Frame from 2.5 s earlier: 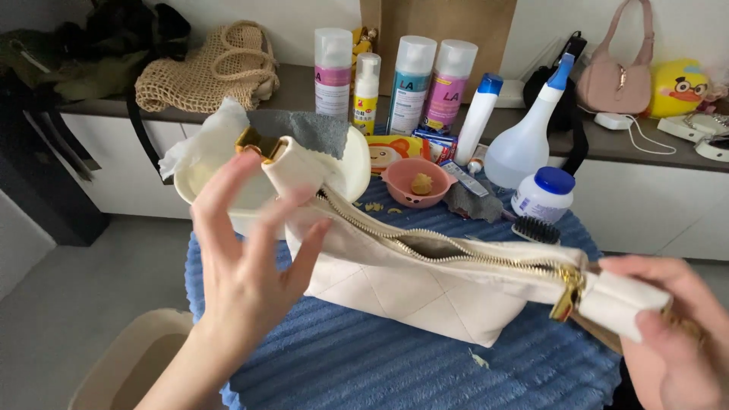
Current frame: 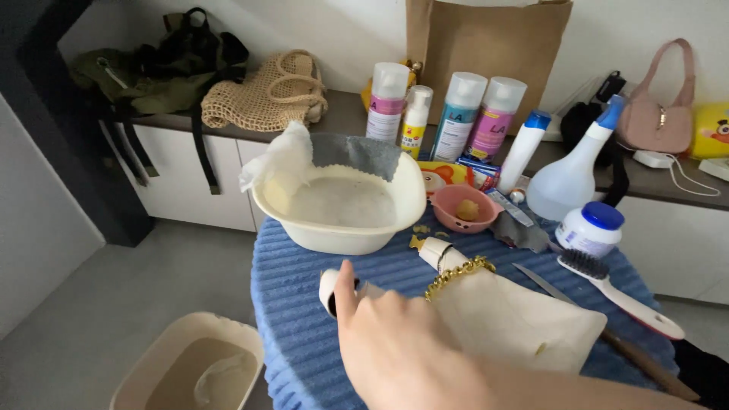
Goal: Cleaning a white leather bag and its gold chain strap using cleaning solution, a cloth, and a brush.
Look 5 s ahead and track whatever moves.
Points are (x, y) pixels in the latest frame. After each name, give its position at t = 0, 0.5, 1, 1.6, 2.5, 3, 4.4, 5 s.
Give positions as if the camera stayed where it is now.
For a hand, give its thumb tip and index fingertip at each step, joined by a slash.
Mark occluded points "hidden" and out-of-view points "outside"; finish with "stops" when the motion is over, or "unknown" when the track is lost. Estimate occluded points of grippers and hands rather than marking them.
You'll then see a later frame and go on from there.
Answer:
white quilted leather bag with gold chain: (501, 330) (491, 343) (482, 353) stops
thin white cleaning cloth: (279, 157) (279, 157) (279, 157) (276, 161) (269, 110) (484, 230) (467, 191) (429, 164)
translucent spray bottle with blue trigger: (566, 182) (566, 182) (566, 182) (566, 182) (566, 182) (566, 182) (570, 181) (605, 142)
right hand: (373, 325)/(347, 265) (407, 297)/(411, 255) (570, 301)/(576, 303) (576, 315)/(591, 304) (572, 319)/(575, 301) (488, 223)/(496, 213) (565, 141)/(608, 130) (653, 36)/(711, 58)

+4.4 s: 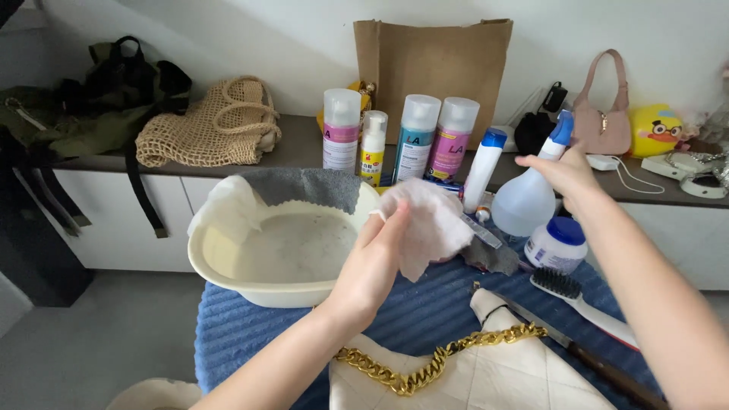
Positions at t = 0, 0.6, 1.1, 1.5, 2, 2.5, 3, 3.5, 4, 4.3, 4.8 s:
thin white cleaning cloth: (427, 225) (383, 202) (381, 206) (365, 199) (345, 189) (334, 186) (336, 188) (332, 185) (329, 185) (329, 184) (339, 189)
translucent spray bottle with blue trigger: (527, 196) (555, 157) (570, 297) (545, 291) (502, 280) (483, 280) (476, 281) (486, 282) (492, 302) (492, 301) (482, 278)
left hand: (404, 202)/(407, 213) (381, 188)/(393, 172) (344, 177)/(397, 165) (323, 173)/(375, 153) (306, 164)/(362, 146) (293, 161)/(340, 137) (292, 163)/(337, 138) (286, 160)/(328, 137) (281, 161)/(316, 138) (282, 164)/(312, 142) (291, 163)/(341, 140)
right hand: (518, 159)/(556, 145) (586, 57)/(639, 75) (460, 213)/(452, 215) (426, 217)/(394, 187) (389, 208)/(392, 208) (376, 207)/(376, 211) (379, 199)/(388, 210) (390, 213)/(400, 225) (380, 251)/(405, 257) (388, 242)/(425, 258) (385, 202)/(423, 222)

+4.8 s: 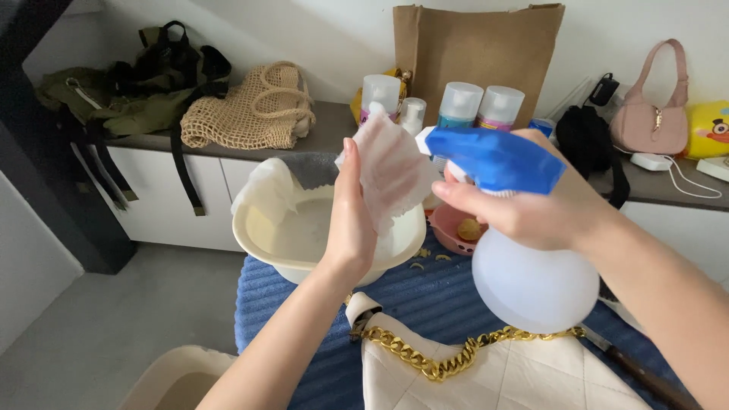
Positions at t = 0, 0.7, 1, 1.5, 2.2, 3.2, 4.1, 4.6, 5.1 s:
white quilted leather bag with gold chain: (492, 380) (492, 380) (492, 380) (492, 380) (492, 380) outside outside outside outside
thin white cleaning cloth: (391, 169) (386, 168) (388, 171) (388, 174) (476, 233) outside outside (470, 290) (408, 277)
translucent spray bottle with blue trigger: (533, 265) (621, 205) (597, 160) (571, 196) (579, 202) stops
left hand: (347, 141)/(391, 122) (346, 144)/(376, 125) (354, 143)/(386, 125) (377, 151)/(397, 174) (507, 208)/(512, 247) outside (358, 378)/(370, 343) (383, 321)/(402, 311) (391, 288)/(395, 276)
right hand: (437, 183)/(474, 206) (647, 66)/(633, 84) (619, 71)/(670, 65) (585, 115)/(595, 117) (458, 252)/(451, 187) outside outside/(540, 403) (498, 276)/(497, 277) (401, 312)/(399, 293)

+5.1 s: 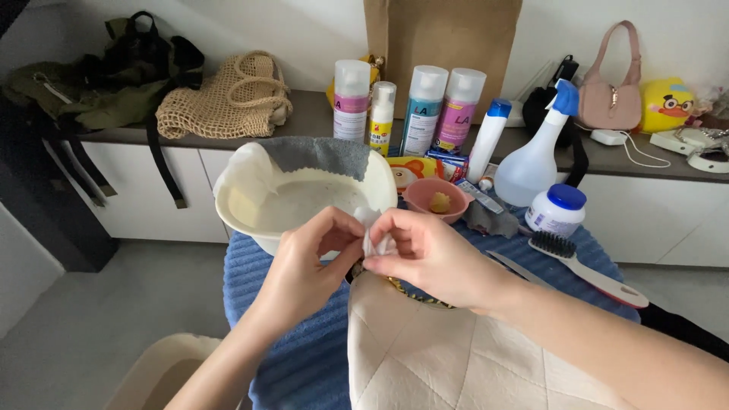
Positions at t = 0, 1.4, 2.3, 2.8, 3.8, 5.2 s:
white quilted leather bag with gold chain: (467, 364) (464, 339) (457, 335) (455, 337) (455, 340) (457, 346)
thin white cleaning cloth: (376, 236) (425, 197) (434, 219) (442, 222) (444, 228) (438, 234)
left hand: (361, 245)/(364, 234) (413, 204)/(421, 220) (428, 216)/(426, 232) (423, 219)/(424, 238) (424, 222)/(411, 254) (424, 222)/(422, 251)
right hand: (370, 266)/(369, 250) (430, 206)/(415, 196) (438, 211)/(414, 216) (439, 221)/(430, 219) (448, 229)/(434, 231) (441, 234)/(424, 227)

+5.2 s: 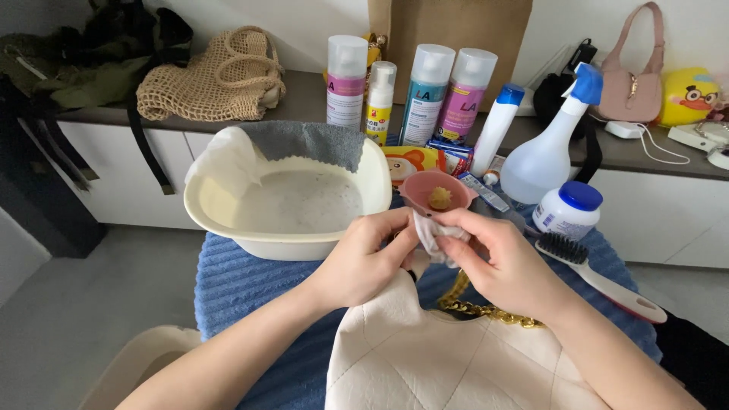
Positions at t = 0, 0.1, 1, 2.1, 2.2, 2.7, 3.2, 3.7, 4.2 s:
thin white cleaning cloth: (436, 236) (439, 237) (450, 226) (436, 209) (438, 217) (436, 220) (458, 225) (449, 249) (452, 241)
left hand: (420, 223)/(417, 256) (416, 225)/(416, 256) (414, 218)/(414, 254) (428, 235)/(428, 256) (427, 232)/(428, 253) (419, 227)/(421, 245) (428, 238)/(426, 261) (422, 230)/(422, 253) (430, 254)/(430, 268)
right hand: (439, 236)/(421, 227) (436, 233)/(430, 243) (446, 224)/(436, 230) (462, 220)/(430, 210) (468, 219)/(433, 217) (436, 250)/(432, 246) (448, 225)/(452, 259) (440, 248)/(426, 248) (451, 232)/(441, 252)

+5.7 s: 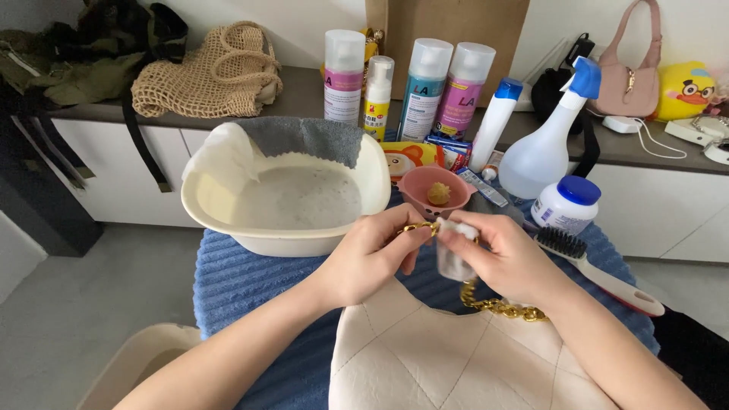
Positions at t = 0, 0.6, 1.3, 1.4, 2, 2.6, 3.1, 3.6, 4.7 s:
thin white cleaning cloth: (454, 247) (456, 235) (444, 244) (444, 245) (439, 258) (440, 255) (452, 241) (442, 267) (459, 262)
left hand: (422, 229)/(428, 252) (436, 251)/(430, 276) (428, 237)/(420, 264) (428, 241)/(420, 267) (434, 242)/(425, 267) (428, 235)/(425, 262) (441, 264)/(431, 262) (428, 243)/(420, 255) (436, 245)/(428, 263)
right hand: (437, 234)/(437, 255) (445, 233)/(440, 240) (440, 245)/(419, 230) (444, 236)/(418, 232) (453, 248)/(416, 241) (437, 244)/(425, 257) (445, 230)/(455, 265) (422, 268)/(422, 260) (446, 232)/(456, 270)

